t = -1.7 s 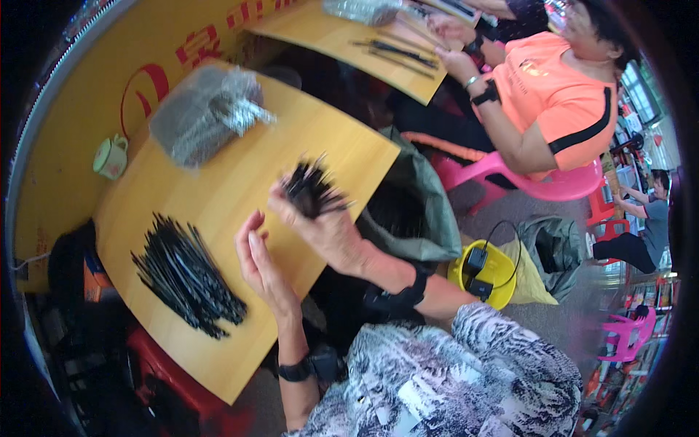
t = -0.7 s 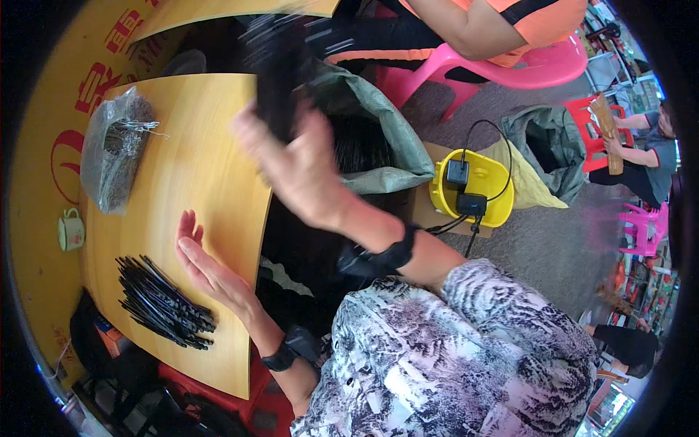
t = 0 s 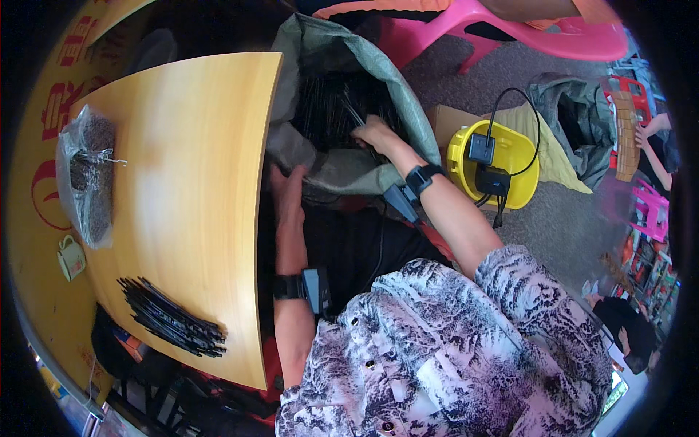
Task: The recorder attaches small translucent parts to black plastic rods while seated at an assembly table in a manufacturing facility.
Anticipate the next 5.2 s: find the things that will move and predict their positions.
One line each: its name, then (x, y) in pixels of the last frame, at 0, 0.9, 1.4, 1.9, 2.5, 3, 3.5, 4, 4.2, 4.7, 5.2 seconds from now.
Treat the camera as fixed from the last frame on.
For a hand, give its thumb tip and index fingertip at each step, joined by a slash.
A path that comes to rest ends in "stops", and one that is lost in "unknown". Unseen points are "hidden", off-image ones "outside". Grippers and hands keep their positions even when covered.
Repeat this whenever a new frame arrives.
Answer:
left hand: (306, 163)/(286, 151) (297, 126)/(245, 116) unknown
right hand: (351, 134)/(359, 131) (299, 147)/(302, 140) (305, 146)/(316, 141) (290, 139)/(290, 132) (315, 132)/(311, 124) (334, 156)/(319, 141) (346, 151)/(333, 119) (348, 159)/(336, 132) (353, 156)/(342, 123) (365, 139)/(375, 127) unknown

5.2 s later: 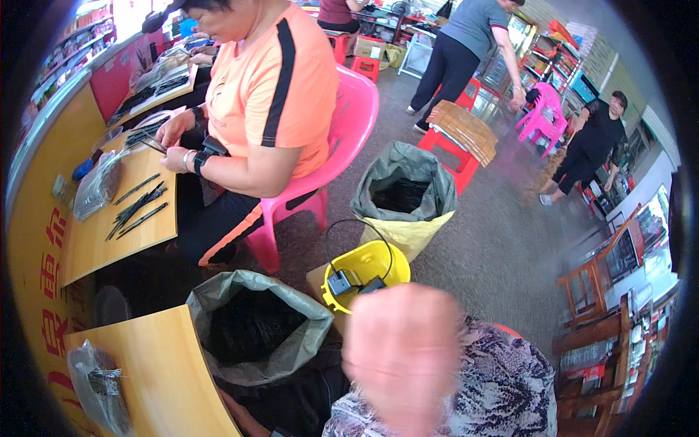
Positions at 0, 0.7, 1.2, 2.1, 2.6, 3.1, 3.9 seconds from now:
right hand: (432, 397)/(406, 404) (542, 436)/(546, 421) outside unknown

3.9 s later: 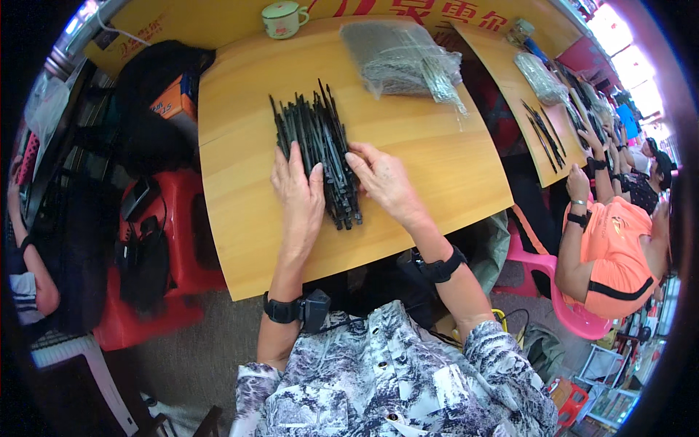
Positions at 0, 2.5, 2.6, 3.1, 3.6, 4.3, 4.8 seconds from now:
hinged black plastic rod: hidden (403, 236) (410, 235) (433, 220) (430, 177) (435, 180) (438, 178)
left hand: (318, 167)/(292, 145) (430, 264)/(430, 251) (433, 266)/(437, 252) (447, 248)/(451, 243) (436, 211)/(443, 194) (440, 212)/(445, 193) (436, 212)/(437, 198)
right hand: (352, 154)/(354, 151) (435, 259)/(437, 256) (440, 262)/(444, 257) (456, 249)/(460, 244) (472, 138)/(478, 135) (465, 162)/(463, 145) (473, 191)/(467, 192)

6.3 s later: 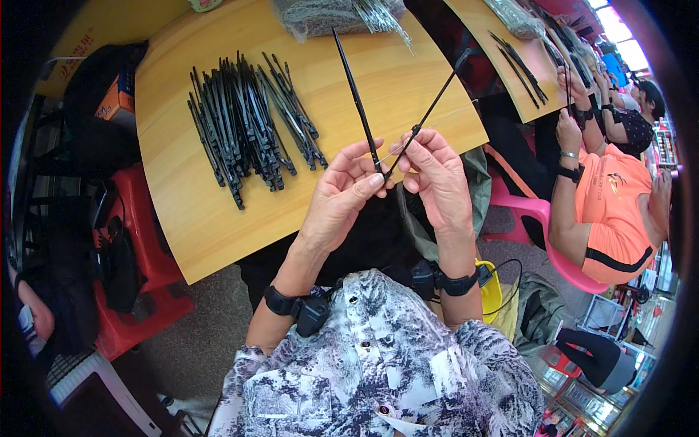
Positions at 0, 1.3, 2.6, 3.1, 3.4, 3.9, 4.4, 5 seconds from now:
hinged black plastic rod: (388, 131) (385, 130) (425, 141) (424, 145) (426, 143) (426, 134) (426, 131) (432, 130)
left hand: (380, 177)/(378, 142) (374, 169)/(376, 158) (385, 184)/(383, 176) (387, 186)/(385, 176) (385, 182)/(384, 175) (398, 163)/(393, 160) (393, 164)/(390, 158) (384, 142)/(385, 140)
right hand: (417, 142)/(410, 138) (413, 142)/(405, 139) (425, 150)/(414, 136) (433, 142)/(418, 144) (433, 143)/(419, 144) (423, 145)/(413, 141) (422, 150)/(417, 144) (414, 146)/(420, 152)

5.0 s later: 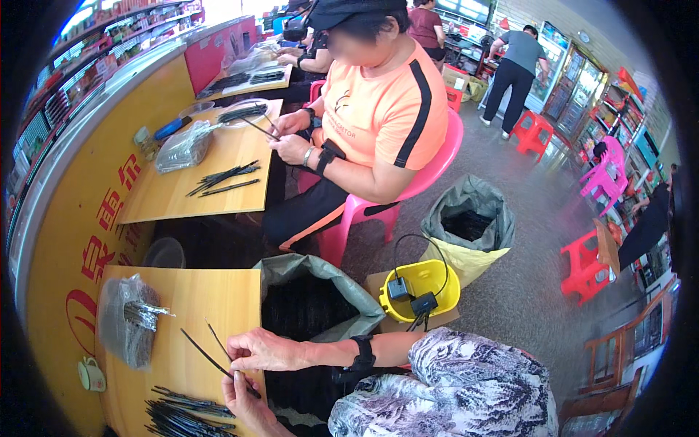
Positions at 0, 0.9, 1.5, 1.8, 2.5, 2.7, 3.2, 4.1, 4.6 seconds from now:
hinged black plastic rod: (222, 361) (221, 365) (217, 358) (212, 338) stops
left hand: (234, 373)/(233, 370) (235, 374)/(235, 372) (248, 372)/(243, 360) (240, 375)/(229, 361) (282, 412)/(293, 403) (296, 434)/(306, 425) (254, 429)/(264, 420) (245, 436)/(253, 429) (236, 412)/(236, 403)
right hand: (235, 367)/(243, 360) (233, 367)/(237, 365) (234, 367)/(230, 357) (234, 340)/(229, 331) (223, 387)/(220, 378) (234, 414)/(233, 400) (229, 404)/(235, 396) (241, 416)/(243, 407) (249, 409)/(250, 401)

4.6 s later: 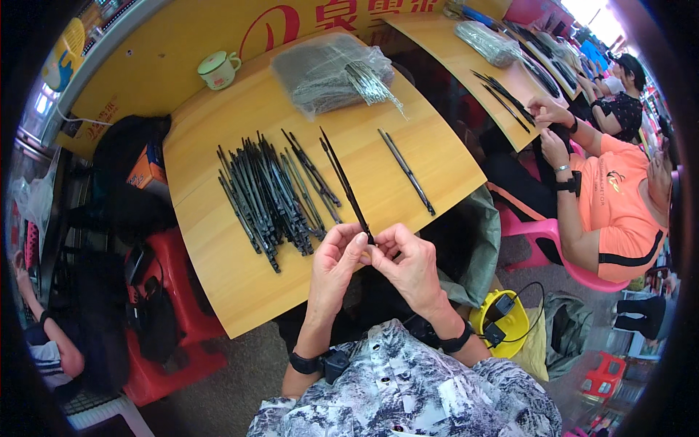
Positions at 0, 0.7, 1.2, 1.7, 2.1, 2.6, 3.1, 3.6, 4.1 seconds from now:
hinged black plastic rod: (348, 191) (372, 185) (368, 199) (369, 195) (374, 191) (380, 186) (408, 194) (413, 210) (416, 214)
thin silvery wire: hidden hidden hidden hidden (403, 114) (406, 113) (454, 144) (452, 199) (446, 204)
left hand: (360, 236)/(364, 229) (370, 224)/(381, 223) (380, 225)/(389, 223) (381, 225)/(390, 224) unknown
right hand: (372, 248)/(381, 243) (396, 234)/(390, 234) (400, 226)/(396, 229) (411, 118)/(424, 107) (412, 126)/(417, 122) (420, 127)/(424, 136) (447, 174)/(445, 173) (439, 214)/(436, 212) (436, 217)/(433, 214)

